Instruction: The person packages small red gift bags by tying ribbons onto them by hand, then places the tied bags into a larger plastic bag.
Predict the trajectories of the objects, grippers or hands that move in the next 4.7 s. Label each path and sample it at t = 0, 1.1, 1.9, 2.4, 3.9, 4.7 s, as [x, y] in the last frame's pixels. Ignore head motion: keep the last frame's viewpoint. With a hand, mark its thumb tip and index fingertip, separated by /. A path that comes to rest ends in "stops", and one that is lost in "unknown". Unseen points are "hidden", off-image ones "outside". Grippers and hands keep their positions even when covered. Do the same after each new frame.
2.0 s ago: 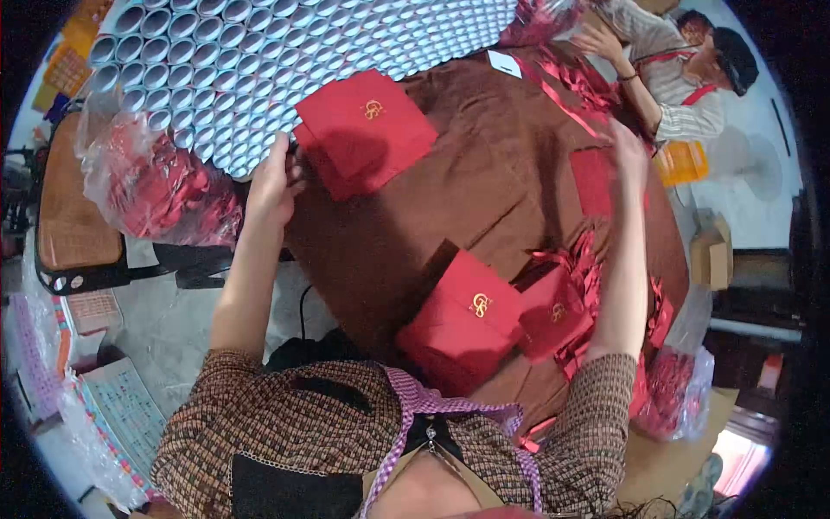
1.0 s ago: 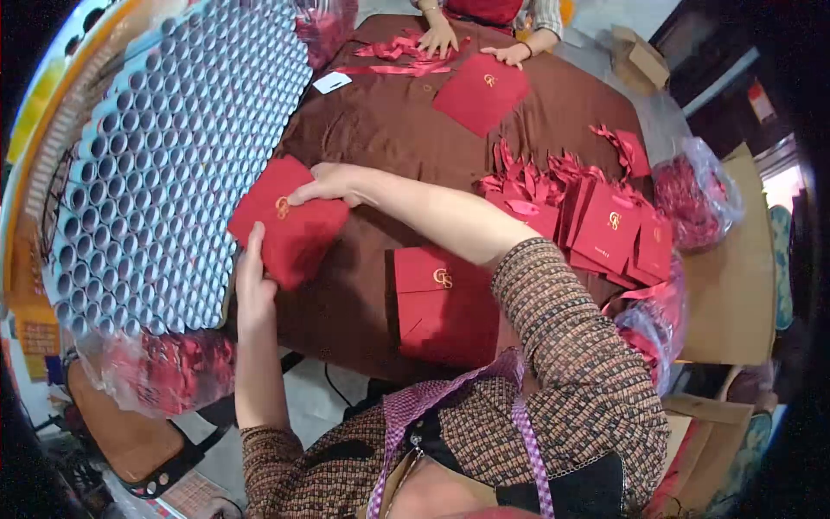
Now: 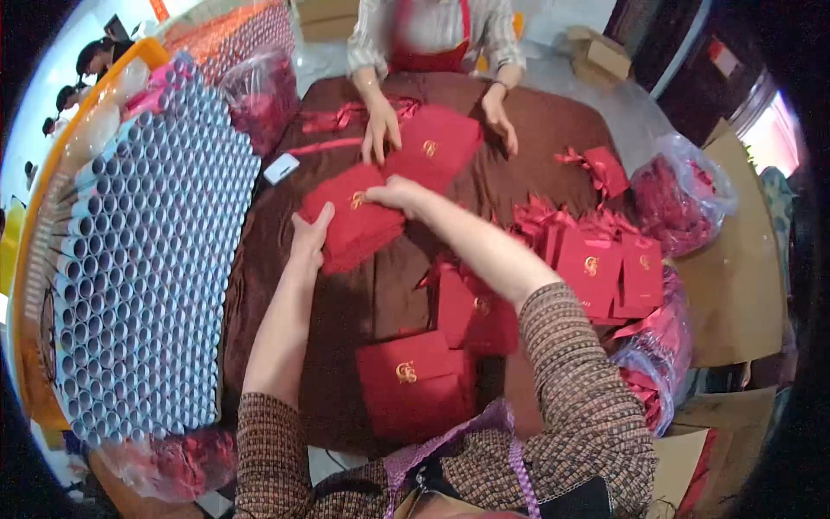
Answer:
stack of red gift bags: [353, 215] [378, 228] stops
left hand: [332, 204]/[299, 215] [393, 205]/[411, 165] unknown
right hand: [366, 198]/[375, 200] [657, 139]/[632, 135] unknown

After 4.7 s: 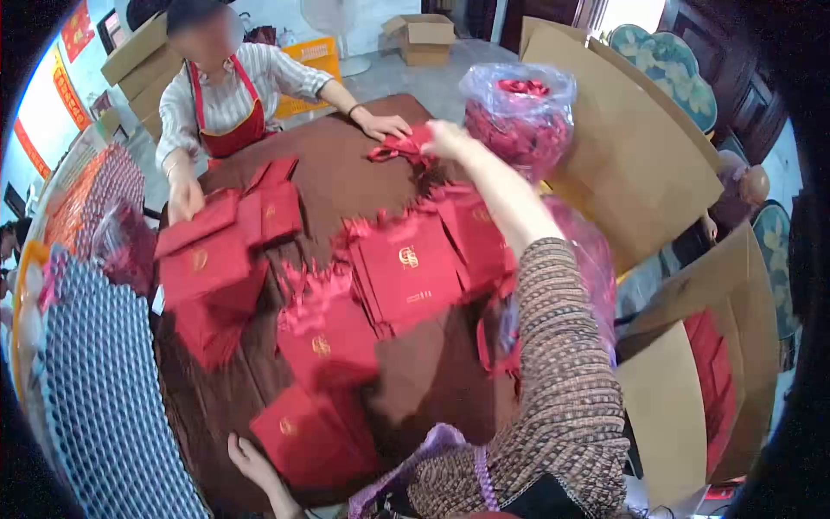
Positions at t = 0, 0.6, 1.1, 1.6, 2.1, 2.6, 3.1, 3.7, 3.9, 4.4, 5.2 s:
stack of red gift bags: [315, 435] [315, 435] [315, 435] [315, 435] [315, 435] [315, 435] [315, 435] [315, 435] [315, 435] [327, 433] [277, 435]
folded red gift bag: [204, 249] [204, 249] [297, 218] [745, 312] hidden hidden hidden hidden hidden hidden hidden
left hand: [240, 441]/[231, 436] [146, 344]/[159, 330] [232, 248]/[235, 209] [523, 413]/[533, 375] [458, 471]/[463, 434] unknown
right hand: [422, 152]/[428, 125] [412, 158]/[413, 148] [306, 142]/[303, 141] [765, 328]/[768, 320] [731, 383]/[725, 377] [753, 372]/[748, 356] unknown

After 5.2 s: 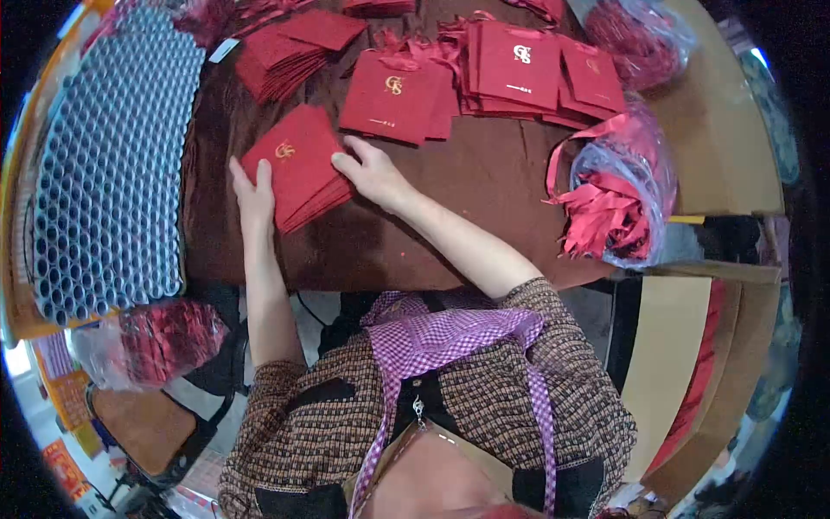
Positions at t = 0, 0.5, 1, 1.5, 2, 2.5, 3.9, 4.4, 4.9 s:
stack of red gift bags: [296, 169] [312, 170] [320, 173] [311, 185] stops
red gift bag with gold logo: hidden hidden hidden [296, 160] [423, 205] [456, 233] [452, 244] stops
red satin ribbon: hidden hidden hidden hidden [522, 233] [523, 236] [472, 203] stops
left hand: [263, 162]/[234, 158] [294, 136]/[269, 112] [291, 138]/[274, 118] [280, 139]/[262, 120] [414, 169]/[407, 149] [447, 200]/[458, 182] [453, 208]/[459, 195] stops
right hand: [336, 158]/[346, 140] [408, 139]/[391, 110] [483, 161]/[470, 139] [564, 173]/[558, 164] [557, 188]/[551, 178] [529, 215]/[528, 198] [476, 203]/[479, 201] [471, 206]/[476, 205] [470, 205]/[476, 198]

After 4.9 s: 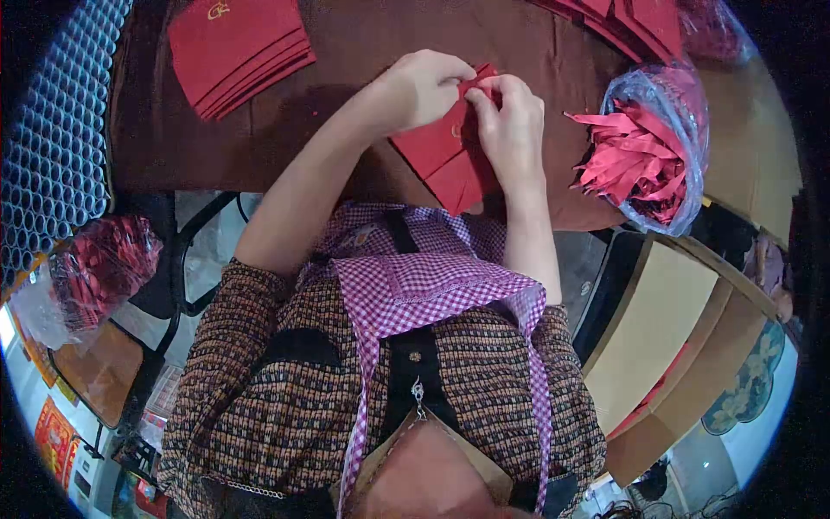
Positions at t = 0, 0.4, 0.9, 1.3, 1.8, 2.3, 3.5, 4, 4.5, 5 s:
red gift bag with gold logo: [449, 140] [466, 158] [472, 162] [464, 137] [472, 110] [430, 88] [461, 123] [476, 123] [478, 122] [484, 112]
red satin ribbon: [472, 87] [483, 92] [485, 99] [491, 79] [477, 59] [477, 59] [472, 73] [485, 71] [487, 70] [490, 63]
left hand: [453, 85]/[469, 75] [457, 96]/[470, 90] [470, 101]/[471, 99] [395, 34]/[394, 20] [424, 81]/[415, 69] [363, 71]/[352, 68] [408, 85]/[414, 73] [425, 91]/[430, 76] [430, 94]/[436, 79] [433, 86]/[442, 72]
right hand: [476, 91]/[487, 83] [498, 93]/[490, 83] [505, 96]/[500, 90] [522, 91]/[521, 81] [566, 86]/[564, 63] [494, 127]/[507, 106] [521, 130]/[513, 111] [459, 106]/[466, 104] stops

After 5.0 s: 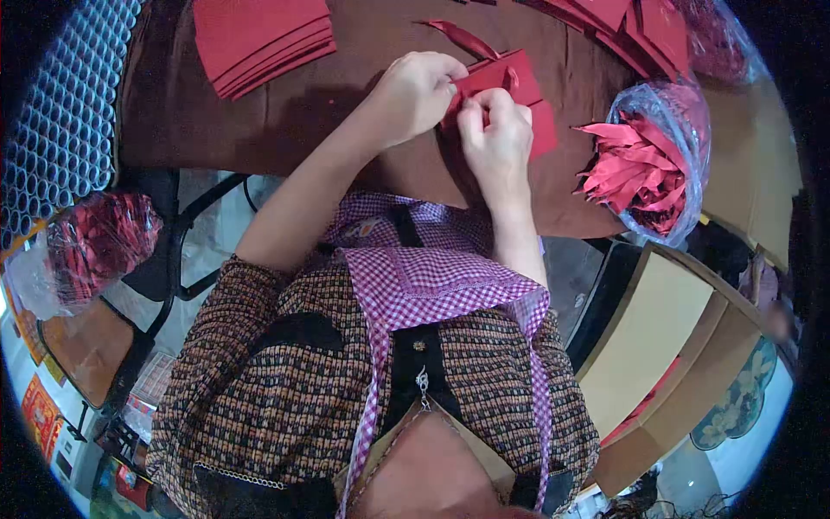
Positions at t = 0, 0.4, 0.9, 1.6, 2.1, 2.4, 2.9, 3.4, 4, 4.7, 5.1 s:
red gift bag with gold logo: [497, 114] [498, 116] [499, 115] [497, 123] [497, 123] [502, 122] [502, 137] [497, 158] [510, 153] [495, 158] [505, 161]
red satin ribbon: [506, 67] [505, 70] [508, 71] [501, 75] [500, 75] [502, 77] [488, 81] [497, 90] [499, 104] [527, 125] [513, 77]
left hand: [450, 85]/[459, 73] [451, 94]/[458, 77] [456, 95]/[461, 80] [449, 104]/[454, 84] [451, 104]/[457, 87] [454, 96]/[464, 83] [445, 118]/[461, 111] [454, 114]/[458, 110] [465, 123]/[466, 114] [466, 98]/[469, 92] [483, 109]/[494, 97]
right hand: [470, 104]/[476, 104] [473, 102]/[477, 100] [470, 103]/[479, 106] [474, 106]/[481, 108] [472, 106]/[481, 108] [467, 105]/[477, 108] [487, 107]/[483, 97] [508, 122]/[505, 116] [536, 108]/[533, 100] [577, 80]/[584, 82] [521, 63]/[515, 73]

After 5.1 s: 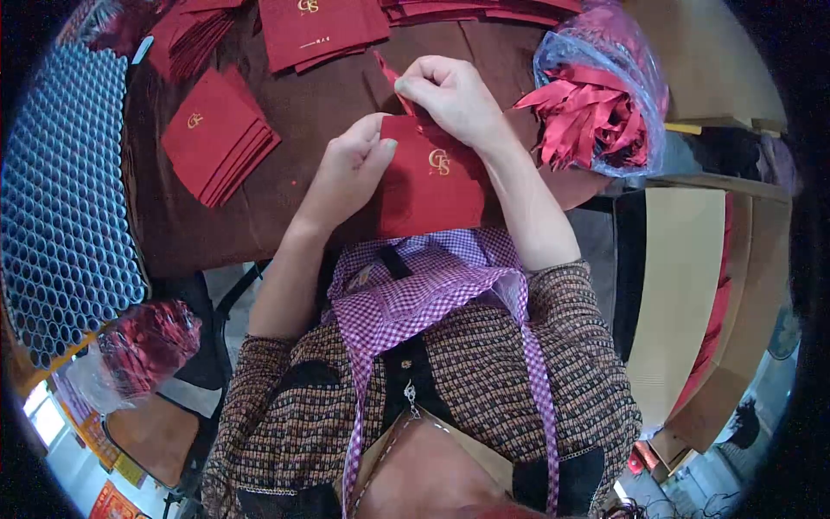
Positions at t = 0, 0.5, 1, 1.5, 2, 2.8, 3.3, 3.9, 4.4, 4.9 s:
red gift bag with gold logo: [432, 174] [421, 155] [379, 139] [380, 153] [382, 166] [383, 174] [390, 179] [409, 188] [407, 171] [417, 172]
red satin ribbon: [405, 101] [400, 2] [383, 92] stops
red satin ribbon: hidden hidden hidden [521, 103] [469, 117] [470, 129] [480, 123] [394, 126] [378, 114] [394, 104]
left hand: [390, 141]/[400, 125] [391, 134]/[388, 95] [341, 120]/[335, 105] [364, 131]/[342, 123] [367, 133]/[361, 117] [371, 136]/[373, 112] [372, 140]/[378, 124] [334, 119]/[338, 118] [323, 127]/[325, 111] [363, 173]/[353, 163]
right hand: [400, 87]/[405, 96] [432, 33]/[417, 38] [515, 101]/[505, 90] [476, 120]/[473, 113] [391, 120]/[392, 115] [390, 125]/[393, 120] [393, 119]/[387, 108] [407, 136]/[414, 119] [419, 114]/[423, 98] [415, 109]/[418, 95]

